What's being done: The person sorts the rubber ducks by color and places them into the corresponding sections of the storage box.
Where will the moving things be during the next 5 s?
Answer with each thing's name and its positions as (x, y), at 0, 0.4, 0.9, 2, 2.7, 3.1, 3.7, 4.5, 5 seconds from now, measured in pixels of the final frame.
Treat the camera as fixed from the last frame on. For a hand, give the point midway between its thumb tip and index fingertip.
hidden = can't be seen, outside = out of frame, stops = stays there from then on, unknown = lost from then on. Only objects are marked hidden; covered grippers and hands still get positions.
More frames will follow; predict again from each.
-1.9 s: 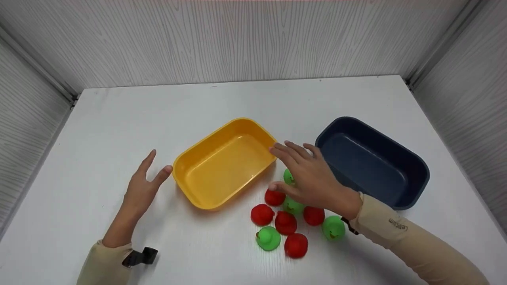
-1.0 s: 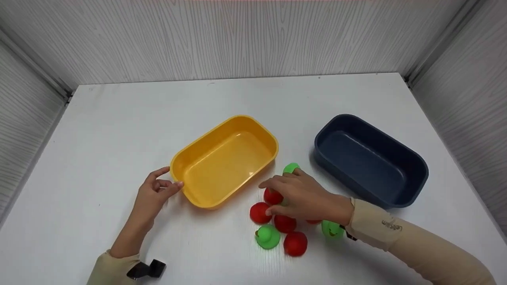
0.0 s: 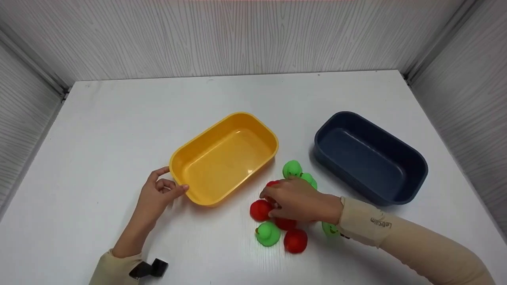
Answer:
red rubber duck: (261, 210) (261, 210) (263, 208) (244, 181) (227, 160) (218, 156) (208, 164) (208, 186) (211, 189)
right hand: (264, 203) (262, 204) (265, 201) (247, 178) (230, 157) (221, 152) (211, 160) (209, 180) (211, 182)

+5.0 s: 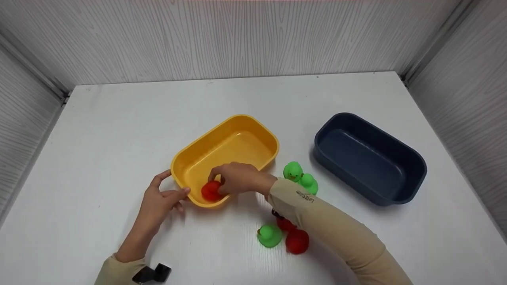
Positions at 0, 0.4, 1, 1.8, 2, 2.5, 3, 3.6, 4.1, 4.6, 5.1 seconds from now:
red rubber duck: (275, 193) (275, 193) (275, 193) (275, 193) (275, 193) (275, 193) (275, 193) (275, 193) (275, 192) (280, 177) (277, 155)
right hand: (212, 184) (216, 171) (224, 167) (252, 166) (259, 165) (271, 175) (275, 183) (276, 185) (275, 183) (281, 172) (281, 150)

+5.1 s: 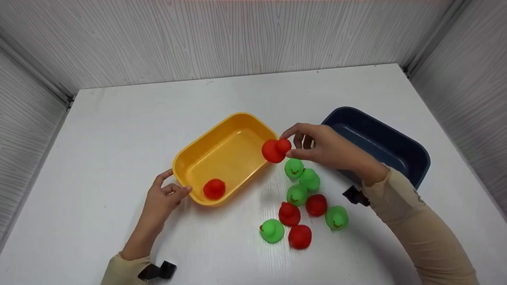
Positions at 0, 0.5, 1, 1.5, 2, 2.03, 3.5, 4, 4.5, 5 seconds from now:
red rubber duck: (276, 150) (262, 144) (243, 144) (237, 155) (235, 165) (235, 165) (238, 174) stops
right hand: (282, 145) (267, 139) (247, 138) (239, 149) (237, 159) (237, 159) (237, 167) (237, 158) (244, 165) (259, 188)

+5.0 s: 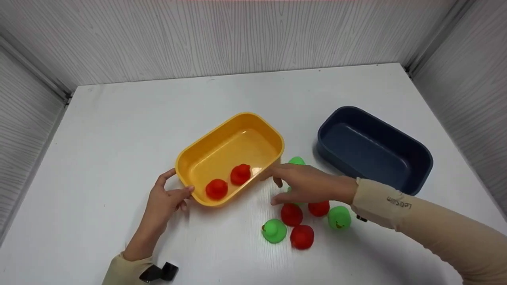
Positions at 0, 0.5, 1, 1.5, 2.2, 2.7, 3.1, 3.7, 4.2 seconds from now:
red rubber duck: (292, 215) (292, 215) (292, 215) (291, 214) (279, 204) (274, 186) (275, 160) (256, 143) (267, 137)
right hand: (262, 188) (282, 204) (286, 206) (286, 206) (276, 195) (273, 178) (273, 151) (255, 135) (265, 130)

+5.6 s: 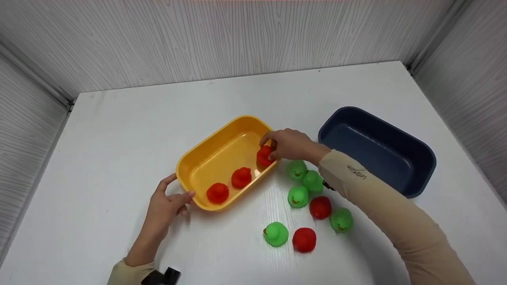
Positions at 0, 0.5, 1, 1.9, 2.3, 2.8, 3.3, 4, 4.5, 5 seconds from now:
red rubber duck: (304, 240) (304, 240) (304, 240) (304, 240) (304, 240) (304, 240) (304, 240) (302, 241) (299, 231) (285, 205)
right hand: (262, 149) (263, 148) (272, 151) (288, 209) (298, 228) (304, 235) (307, 234) (300, 238) (296, 229) (285, 202)

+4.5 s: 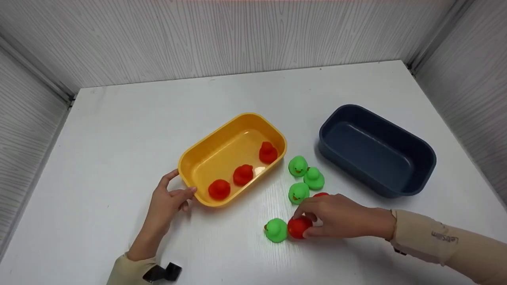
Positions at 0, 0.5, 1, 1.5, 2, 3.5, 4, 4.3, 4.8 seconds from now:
red rubber duck: (299, 227) (286, 201) (275, 170) (262, 149) (249, 141) (245, 151) stops
right hand: (297, 225) (287, 198) (275, 166) (262, 145) (248, 137) (244, 140) (254, 132) (263, 138) (298, 164)

